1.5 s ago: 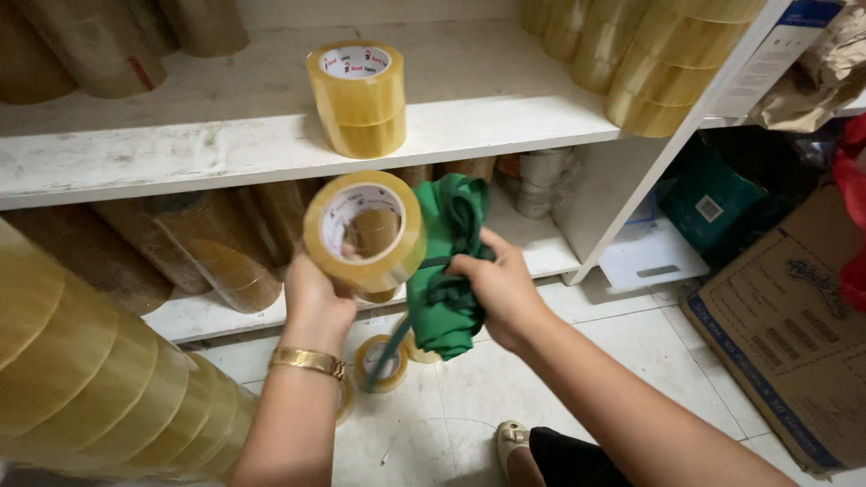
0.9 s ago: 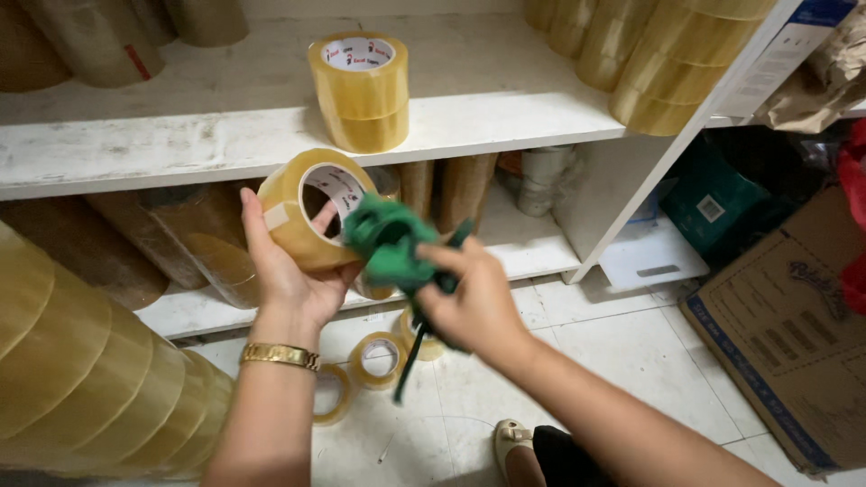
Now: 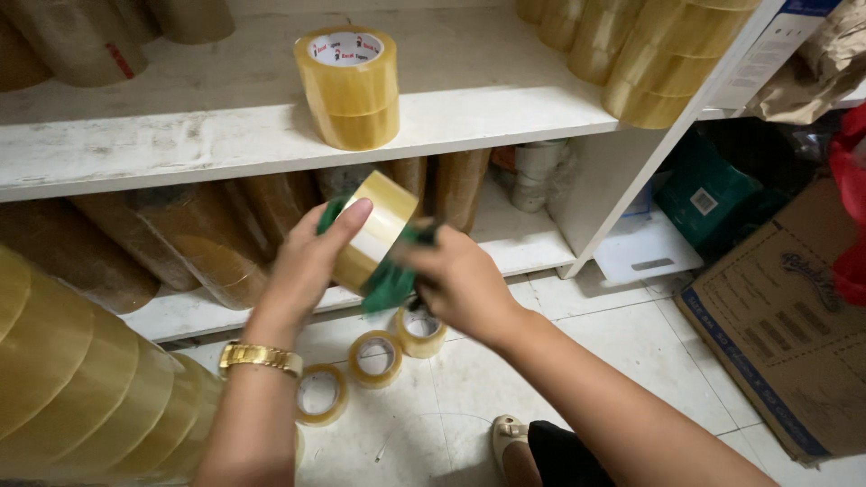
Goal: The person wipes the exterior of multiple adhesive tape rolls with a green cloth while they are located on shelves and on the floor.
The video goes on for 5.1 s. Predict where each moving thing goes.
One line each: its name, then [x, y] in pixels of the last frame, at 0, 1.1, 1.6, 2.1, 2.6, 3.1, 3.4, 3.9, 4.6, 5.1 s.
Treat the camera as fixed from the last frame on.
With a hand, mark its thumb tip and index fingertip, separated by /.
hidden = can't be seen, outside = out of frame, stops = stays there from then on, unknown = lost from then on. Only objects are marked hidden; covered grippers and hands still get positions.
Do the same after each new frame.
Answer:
green cloth: [390, 277] [424, 271] [430, 265] [418, 263] [416, 259] [425, 266] [414, 262] [426, 258] [535, 275] [566, 291]
clear yellowish tape roll: [371, 230] [398, 202] [389, 192] [389, 193] [389, 188] [371, 166] outside [334, 8] [337, 21] [337, 21]
left hand: [381, 205]/[360, 201] [383, 205]/[387, 211] [353, 211]/[375, 200] [347, 203]/[396, 199] [359, 172]/[401, 189] [383, 183]/[373, 174] [364, 44]/outside [362, 68]/[283, 7] [393, 252]/[373, 227] [417, 366]/[421, 343]
right hand: [407, 281]/[381, 256] [427, 254]/[423, 221] [429, 234]/[433, 208] [428, 234]/[432, 208] [424, 241]/[429, 205] [430, 249]/[434, 224] [451, 285]/[434, 257] [455, 271]/[444, 264] [545, 281]/[544, 252] [569, 297]/[574, 269]

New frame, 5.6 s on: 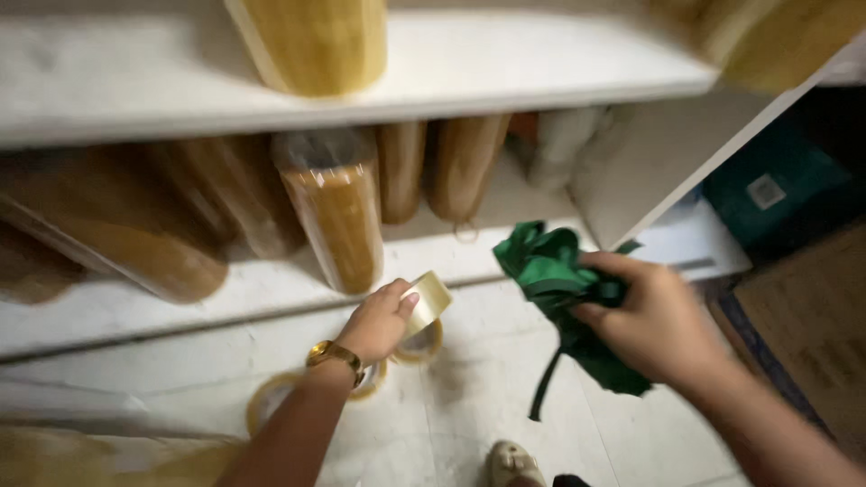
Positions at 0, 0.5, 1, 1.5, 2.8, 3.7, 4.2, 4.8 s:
green cloth: [566, 291] [333, 245] [453, 185] [459, 183] [430, 296] [416, 268] [447, 264] [529, 243]
clear yellowish tape roll: [424, 303] [405, 293] [357, 267] [349, 255] [393, 193] [380, 188] [417, 199] [344, 196]
left hand: [413, 295]/[411, 302] [219, 228]/[311, 237] [214, 228]/[313, 251] [218, 211]/[299, 265] [296, 165]/[304, 198] [454, 164]/[395, 235] [440, 165]/[410, 226] [414, 257]/[309, 196]
right hand: [579, 309]/[578, 263] [425, 342]/[307, 181] [489, 292]/[486, 255] [475, 286]/[454, 231] [430, 284]/[421, 251] [439, 278]/[416, 249] [471, 280]/[449, 250] [531, 260]/[530, 222]

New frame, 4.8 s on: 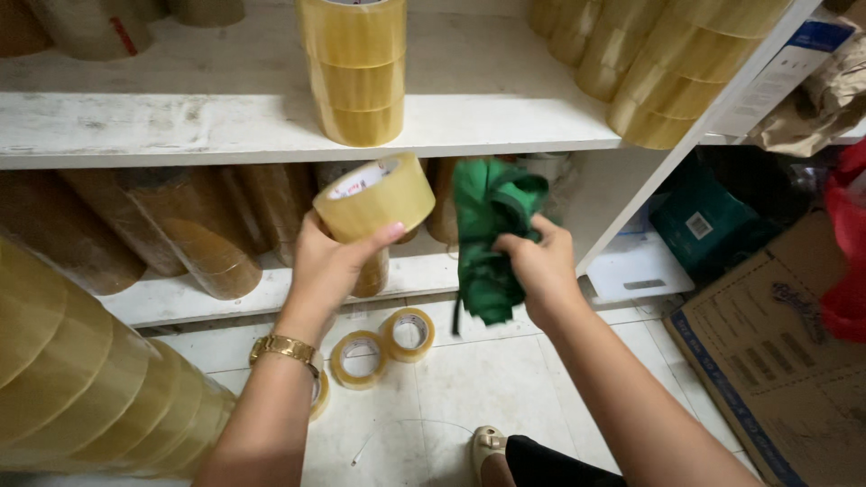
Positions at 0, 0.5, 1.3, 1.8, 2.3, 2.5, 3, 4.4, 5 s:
green cloth: [492, 237] [459, 207] [459, 217] [412, 256] [460, 289] [454, 257] [419, 277] [404, 274] [446, 252]
clear yellowish tape roll: [375, 199] [374, 206] [405, 256] [348, 228] [423, 225] [420, 203] [375, 206] [369, 192] outside
left hand: [417, 230]/[352, 199] [413, 254]/[335, 193] [419, 319]/[413, 202] [366, 291]/[339, 180] [342, 263]/[446, 210] [405, 258]/[346, 161] [389, 225]/[326, 153] [379, 178]/[373, 205] [309, 24]/[258, 10]
right hand: [493, 247]/[494, 223] [467, 244]/[457, 222] [474, 255]/[462, 232] [437, 284]/[413, 257] [462, 275]/[463, 263] [450, 252]/[450, 222] [421, 258]/[419, 233] [408, 245]/[412, 223] [470, 277]/[454, 244]

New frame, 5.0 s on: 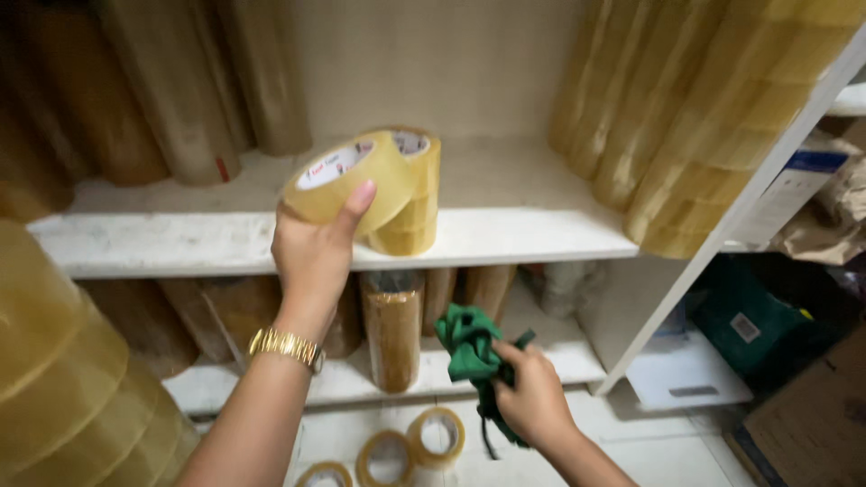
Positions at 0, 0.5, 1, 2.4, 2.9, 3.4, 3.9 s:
green cloth: [476, 354] [484, 358] [490, 357] [568, 384] [522, 333] [457, 321] [458, 322]
clear yellowish tape roll: [348, 184] [397, 119] [402, 126] hidden hidden [398, 168] [398, 168]
clear yellowish tape roll: [436, 436] [436, 436] [436, 436] [436, 436] [483, 349] [404, 366] [400, 362]
left hand: [369, 187]/[333, 173] [436, 135]/[350, 112] [433, 137]/[362, 117] [452, 469]/[454, 451] [459, 339]/[465, 335] [338, 334]/[381, 354] [334, 316]/[384, 353]
right hand: [500, 381]/[485, 346] [506, 395]/[500, 358] [511, 388]/[509, 359] [578, 417]/[575, 395] [523, 362]/[528, 304] [459, 377]/[443, 321] [464, 378]/[455, 338]

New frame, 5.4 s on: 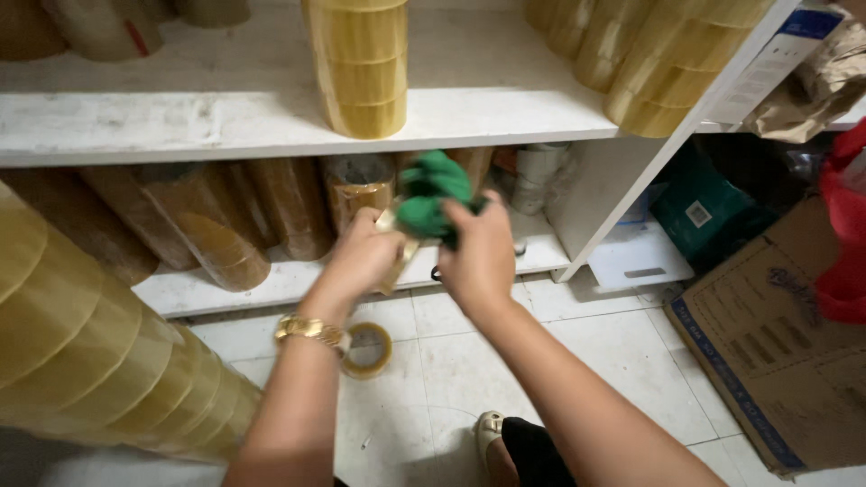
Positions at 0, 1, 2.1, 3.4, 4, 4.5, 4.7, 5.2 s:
green cloth: [434, 199] [413, 193] [383, 210] [431, 200] [366, 219] [450, 286] [433, 214] [441, 197]
clear yellowish tape roll: [395, 250] hidden hidden [395, 239] [413, 235] [434, 229] [424, 281] [396, 232]
left hand: [407, 246]/[386, 220] [345, 184]/[372, 219] [317, 192]/[341, 213] [388, 218]/[395, 222] [335, 185]/[350, 219] [411, 206]/[395, 233] [418, 255]/[410, 275] [348, 187]/[371, 222]
right hand: [446, 253]/[437, 217] [428, 235]/[399, 212] [412, 257]/[386, 210] [454, 249]/[433, 206] [412, 257]/[374, 222] [451, 247]/[450, 227] [452, 257]/[441, 220] [447, 245]/[437, 216]

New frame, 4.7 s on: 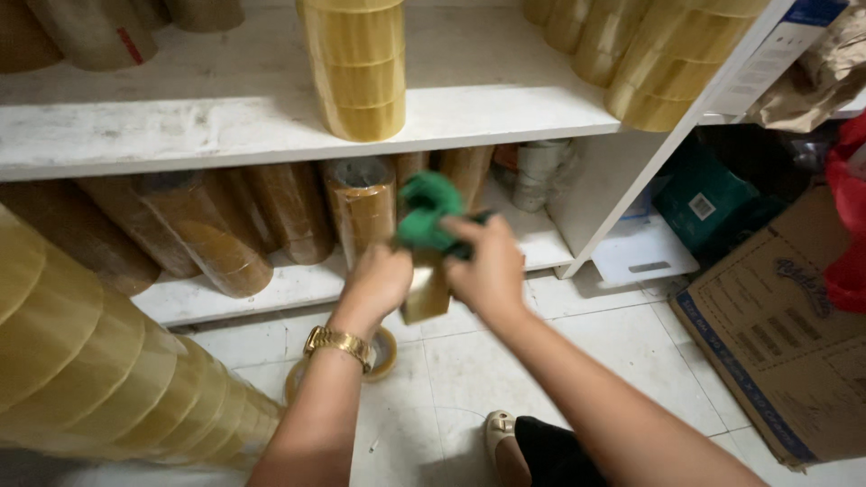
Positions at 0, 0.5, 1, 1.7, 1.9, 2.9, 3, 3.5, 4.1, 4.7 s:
green cloth: [432, 216] [439, 200] [420, 295] [425, 191] [374, 217] [388, 227] [372, 254] [360, 250] [354, 262] [455, 257]
clear yellowish tape roll: [425, 284] [395, 236] [378, 211] [380, 235] [376, 230] [351, 200] [343, 202] [369, 206] [351, 210] [385, 216]
left hand: [418, 259]/[411, 279] [344, 193]/[369, 227] [301, 187]/[333, 215] [348, 198]/[364, 208] [337, 197]/[353, 196] [316, 186]/[348, 201] [293, 186]/[324, 203] [322, 191]/[356, 201] [281, 211]/[305, 215] [354, 208]/[338, 186]
right hand: [452, 259]/[440, 222] [446, 248]/[435, 218] [427, 260]/[423, 233] [433, 240]/[431, 198] [401, 270]/[384, 229] [410, 284]/[389, 224] [416, 297]/[375, 231] [419, 290]/[361, 238] [404, 287]/[348, 254] [441, 248]/[448, 220]

